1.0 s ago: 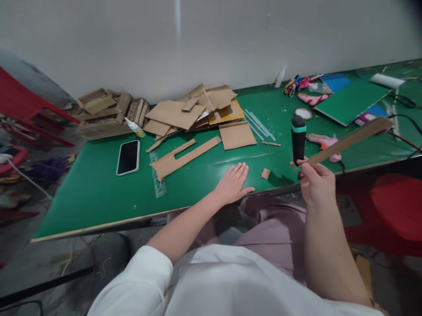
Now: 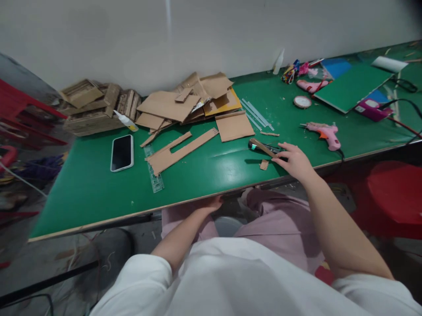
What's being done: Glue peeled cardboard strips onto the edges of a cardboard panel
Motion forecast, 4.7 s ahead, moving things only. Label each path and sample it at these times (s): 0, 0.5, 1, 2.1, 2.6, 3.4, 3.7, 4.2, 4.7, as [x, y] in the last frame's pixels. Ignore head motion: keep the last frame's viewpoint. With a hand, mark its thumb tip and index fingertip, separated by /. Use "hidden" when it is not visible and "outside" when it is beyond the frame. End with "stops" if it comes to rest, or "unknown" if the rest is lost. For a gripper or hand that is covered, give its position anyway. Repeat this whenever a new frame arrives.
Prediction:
narrow cardboard strip: [265, 149] [235, 165] [240, 164] [232, 141] [225, 140] [242, 160] [243, 162] [244, 157] [243, 158]
left hand: [233, 202]/[232, 198] [234, 198]/[242, 188] [226, 166]/[232, 153] [242, 153]/[239, 156] [237, 150]/[234, 150] [241, 162]/[242, 153] [236, 158]/[246, 155] [230, 153]/[232, 153] [228, 155]/[230, 157]
right hand: [274, 159]/[274, 158] [252, 177]/[253, 179] [254, 168]/[249, 165] [246, 154]/[243, 156] [305, 143]/[305, 145] [252, 162]/[252, 164] stops

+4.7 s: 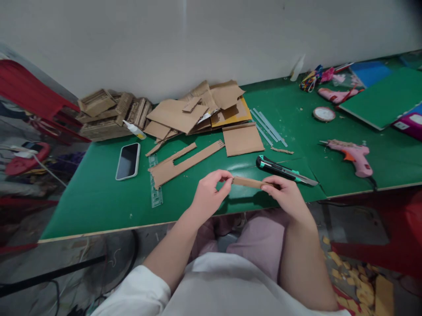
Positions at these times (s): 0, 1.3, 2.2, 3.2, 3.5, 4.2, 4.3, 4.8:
narrow cardboard strip: [247, 183] [297, 156] [285, 165] [267, 173] [254, 171] [244, 180] stops
square cardboard panel: [243, 140] [243, 140] [245, 143] [227, 185] [219, 183] [225, 185] stops
left hand: [230, 180]/[232, 181] [142, 204]/[145, 191] [236, 128]/[232, 131] [205, 191]/[209, 179] [200, 195]/[202, 182] [218, 206]/[209, 185] [218, 206]/[209, 185] [219, 207]/[208, 182]
right hand: [262, 186]/[261, 186] [284, 167]/[287, 165] [279, 168]/[269, 169] [265, 173]/[257, 175] [252, 175]/[251, 168] [242, 180]/[242, 175] stops

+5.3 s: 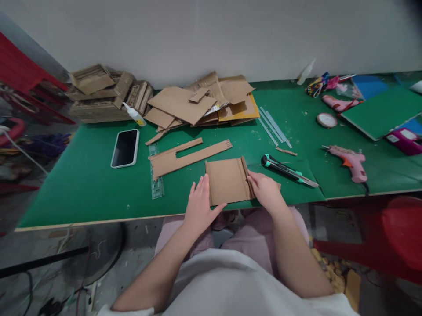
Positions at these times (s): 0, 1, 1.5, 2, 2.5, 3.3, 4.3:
narrow cardboard strip: [247, 177] [247, 177] [261, 170] [283, 175] [255, 170] [256, 180] [242, 176]
square cardboard panel: [228, 181] [227, 183] [215, 182] [210, 180] [214, 184] [211, 184] [216, 186]
left hand: [224, 202]/[207, 174] [214, 185]/[198, 172] [206, 188]/[195, 175] [205, 187]/[193, 174] [208, 194]/[194, 180] [205, 192]/[193, 177] [208, 193]/[198, 177]
right hand: [249, 177]/[246, 172] [249, 179]/[246, 174] [258, 177]/[254, 172] [278, 181]/[270, 181] [259, 181]/[254, 176] [263, 187]/[256, 175] [247, 181]/[248, 162]

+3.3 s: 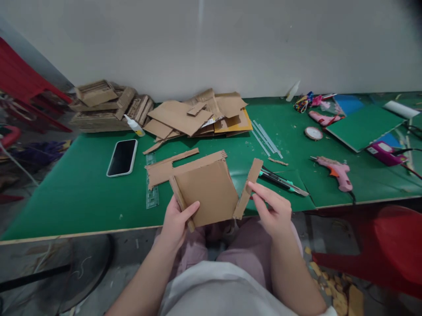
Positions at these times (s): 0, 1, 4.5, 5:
narrow cardboard strip: [248, 189] [236, 185] [278, 227] [270, 218]
square cardboard panel: [206, 193] [211, 194] [237, 251] [231, 243]
left hand: [200, 201]/[189, 186] [203, 201]/[193, 186] [194, 253]/[207, 243] [196, 248]/[206, 238]
right hand: [255, 196]/[248, 184] [240, 189]/[241, 171] [265, 231]/[265, 213] [265, 224]/[259, 207]

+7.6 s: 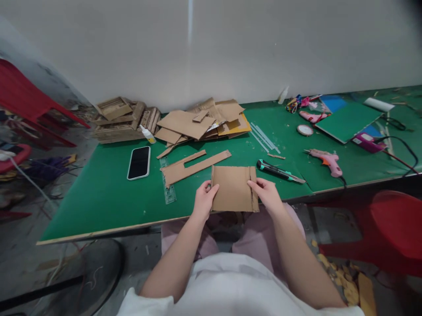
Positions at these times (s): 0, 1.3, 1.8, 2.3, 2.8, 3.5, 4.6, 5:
narrow cardboard strip: [254, 188] [247, 178] [247, 178] [246, 179] stops
left hand: [220, 184]/[217, 183] [213, 176]/[207, 169] [213, 181]/[208, 171] stops
right hand: [250, 182]/[248, 186] [241, 172]/[244, 170] [244, 174]/[243, 173] [243, 174]/[243, 173] [240, 176]/[242, 172] stops

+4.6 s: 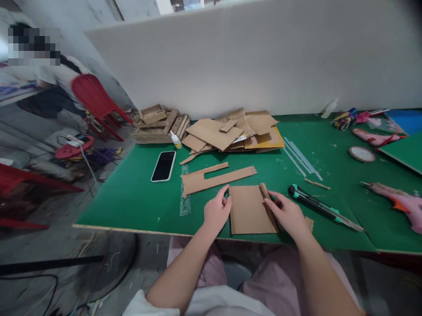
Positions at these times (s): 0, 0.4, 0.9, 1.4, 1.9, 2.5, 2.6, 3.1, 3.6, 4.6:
narrow cardboard strip: [271, 205] [270, 207] [271, 206] [273, 206] [273, 205] [267, 205] [263, 205] stops
square cardboard panel: [252, 209] [251, 210] [251, 211] [252, 211] [252, 210] [246, 208] [242, 208] stops
left hand: [229, 198]/[228, 187] [229, 200]/[230, 188] [229, 200]/[230, 188] [229, 200]/[230, 188] [230, 201]/[231, 190] [225, 201]/[228, 191] [222, 201]/[225, 191] [221, 204]/[224, 194] stops
right hand: [267, 200]/[268, 194] [266, 199]/[267, 194] [267, 198]/[270, 194] [266, 199]/[271, 194] [266, 198]/[272, 193] [262, 198]/[267, 197] [259, 196]/[263, 196] [258, 193]/[263, 194] stops

